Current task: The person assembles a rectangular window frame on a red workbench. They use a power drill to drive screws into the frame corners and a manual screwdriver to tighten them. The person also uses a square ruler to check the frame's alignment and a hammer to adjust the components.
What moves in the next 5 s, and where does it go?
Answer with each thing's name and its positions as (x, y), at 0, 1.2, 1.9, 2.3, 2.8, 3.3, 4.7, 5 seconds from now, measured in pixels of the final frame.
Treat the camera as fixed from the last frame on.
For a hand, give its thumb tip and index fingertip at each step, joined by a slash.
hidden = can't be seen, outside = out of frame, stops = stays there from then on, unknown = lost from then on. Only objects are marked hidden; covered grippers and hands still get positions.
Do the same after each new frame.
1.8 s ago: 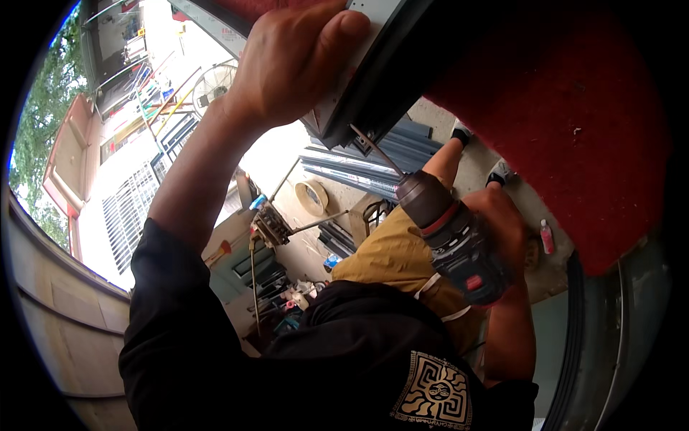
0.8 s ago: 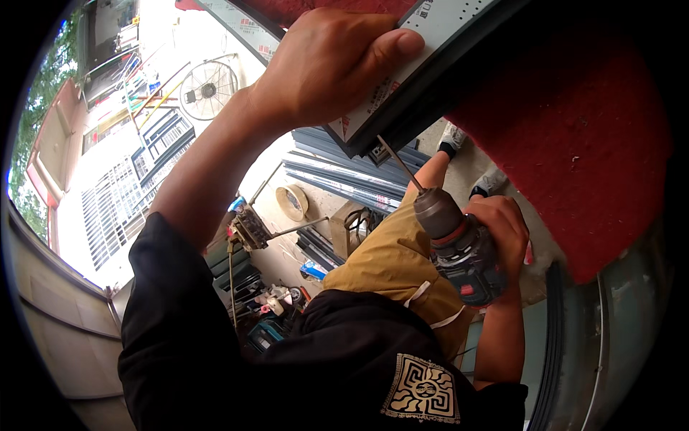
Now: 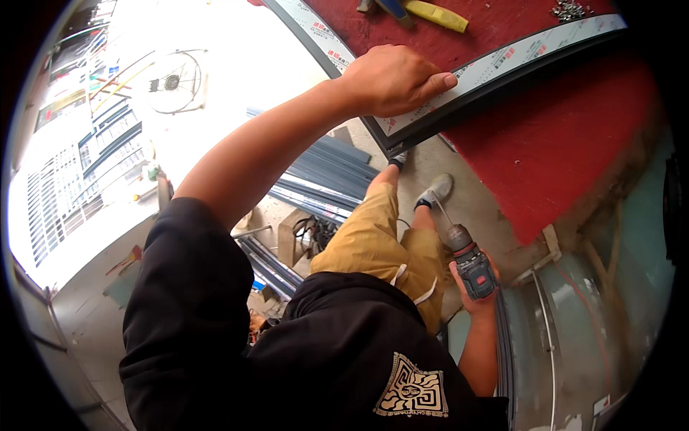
cordless power drill: (470, 267) (499, 99) (549, 128) (549, 129) (549, 129) (549, 129) (549, 129) (546, 123)
rectangular window frame: (490, 75) (521, 60) (531, 61) (536, 50) (534, 45) (528, 48) (522, 64) (523, 54)
left hand: (456, 80)/(426, 85) (400, 62)/(390, 66) (400, 53)/(388, 63) (402, 55)/(391, 64) (402, 54)/(390, 63) (403, 55)/(390, 62) (402, 113)/(395, 101) (398, 107)/(397, 93)
right hand: (454, 264)/(469, 256) (456, 106)/(465, 95) (541, 151)/(570, 135) (398, 116)/(418, 98) (398, 126)/(424, 108) (414, 122)/(421, 107) (547, 215)/(552, 208) (542, 181)/(568, 165)

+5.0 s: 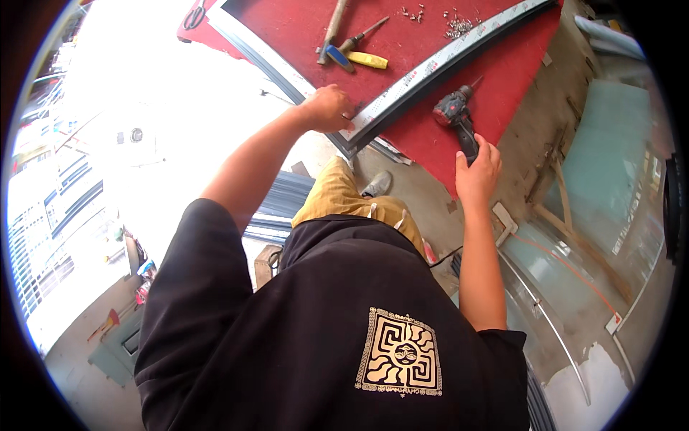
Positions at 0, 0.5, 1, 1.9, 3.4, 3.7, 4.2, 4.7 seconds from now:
cordless power drill: (456, 114) (459, 118) (464, 156) (415, 216) (233, 199) (231, 198) (250, 157) (274, 142)
rectangular window frame: (431, 71) (446, 67) (463, 54) (453, 66) (330, 94) stops
small screw: hidden hidden hidden hidden (276, 162) (268, 168) (302, 131) (348, 107)
left hand: (348, 129)/(346, 119) (359, 138)/(353, 128) (368, 148)/(371, 138) (352, 146)/(351, 137) (274, 150)/(279, 154) (268, 154)/(273, 159) (310, 131)/(307, 139) (336, 123)/(345, 132)
right hand: (463, 155)/(479, 138) (455, 140)/(478, 116) (448, 173)/(475, 163) (391, 218)/(414, 221) (221, 184)/(233, 189) (219, 183)/(232, 184) (246, 155)/(255, 148) (266, 149)/(282, 144)

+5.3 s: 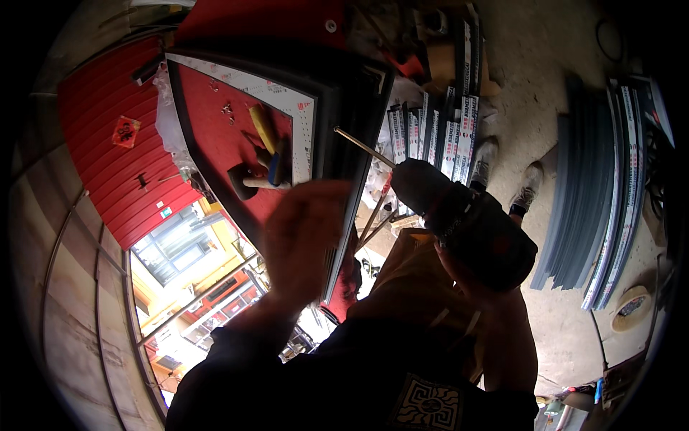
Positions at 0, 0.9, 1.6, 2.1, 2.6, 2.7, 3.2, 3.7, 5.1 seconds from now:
cordless power drill: (468, 224) (466, 227) (465, 229) (479, 230) (472, 212) (471, 213) (461, 219) (481, 202) (477, 215)
rectangular window frame: (318, 140) (317, 153) (317, 153) (321, 154) (326, 152) (327, 152) (324, 149) (327, 145) (327, 140)
left hand: (318, 207)/(335, 187) (306, 105)/(316, 63) stops
right hand: (435, 257)/(442, 225) (450, 247)/(464, 208) (465, 232)/(479, 189) (488, 227)/(492, 175) (465, 237)/(479, 180) (464, 231)/(478, 179) (454, 242)/(469, 195) (467, 223)/(483, 178) (475, 214)/(483, 179)

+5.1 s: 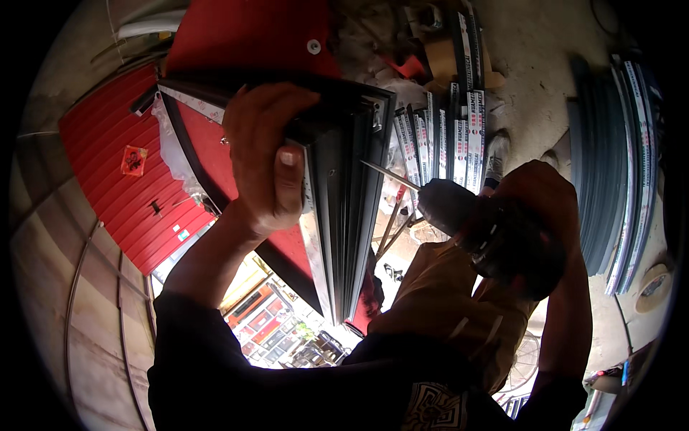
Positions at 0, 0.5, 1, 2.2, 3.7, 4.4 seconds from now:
cordless power drill: (497, 237) (503, 240) (563, 258) (555, 244) (639, 235) (528, 49)
rectangular window frame: (328, 183) (333, 192) (331, 191) (211, 110) (261, 123) (275, 147)
left hand: (297, 147)/(308, 96) (293, 145)/(306, 96) (294, 145)/(305, 97) (314, 147)/(325, 99) (331, 162)/(349, 173) (331, 189)/(344, 193)
right hand: (495, 236)/(502, 197) (512, 228)/(517, 195) (545, 267)/(555, 245) (535, 275)/(550, 244) (595, 245)/(611, 222) (578, 65)/(519, 10)

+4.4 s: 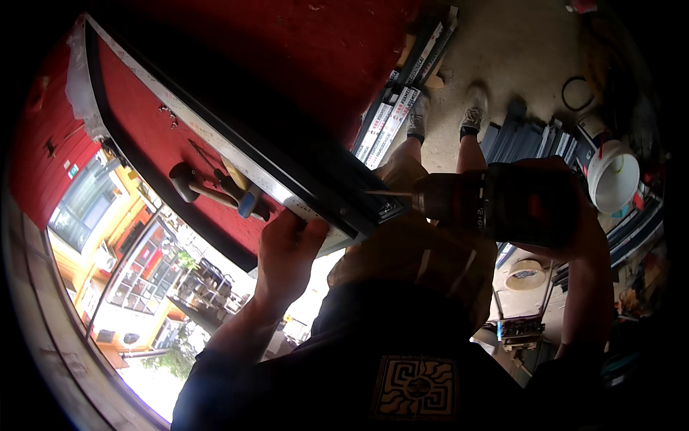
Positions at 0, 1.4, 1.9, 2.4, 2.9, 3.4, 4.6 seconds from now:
cordless power drill: (501, 203) (496, 122) (505, 146) (496, 132) (499, 130) (499, 108) outside
rectangular window frame: (253, 156) (248, 147) (250, 147) (251, 151) (253, 152) (277, 151) (241, 47)
screwdriver with blue pistol grip: (234, 189) (234, 189) (234, 189) (234, 189) (234, 189) (234, 189) (226, 176)
left hand: (320, 220)/(322, 216) (333, 242)/(332, 232) (338, 240)/(333, 233) (339, 239)/(335, 227) (344, 245)/(339, 227) (343, 228)/(341, 222) (254, 186)/(240, 175)
right hand: (514, 245)/(518, 162) (521, 164)/(491, 121) (532, 161)/(485, 87) (493, 136)/(472, 116) (496, 122)/(470, 102) (485, 88)/(467, 94) outside

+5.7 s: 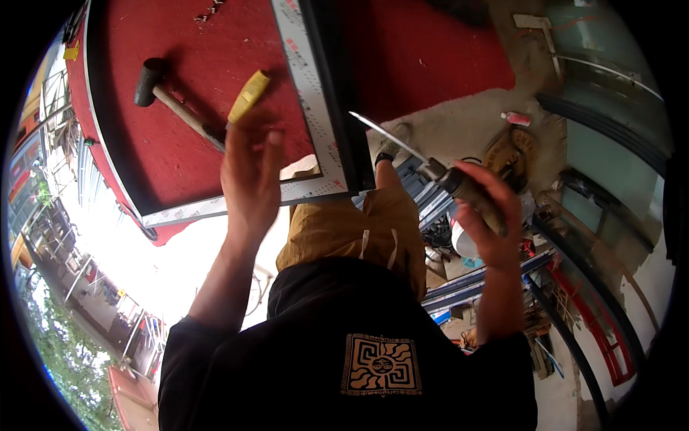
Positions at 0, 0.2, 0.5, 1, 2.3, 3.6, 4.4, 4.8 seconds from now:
screwdriver with blue pistol grip: (452, 181) (464, 190) (448, 177) (447, 167) (441, 149) (443, 143) (453, 157) (446, 162)
left hand: (275, 131)/(267, 110) (310, 132)/(288, 104) (307, 136)/(301, 136) (297, 138)/(300, 138) (305, 139)/(302, 133) stops
right hand: (457, 211)/(463, 167) (471, 210)/(464, 178) (447, 196)/(443, 164) (450, 185)/(440, 155) (444, 167)/(434, 141) (445, 171)/(433, 142) (461, 184)/(439, 153) (451, 190)/(435, 155)

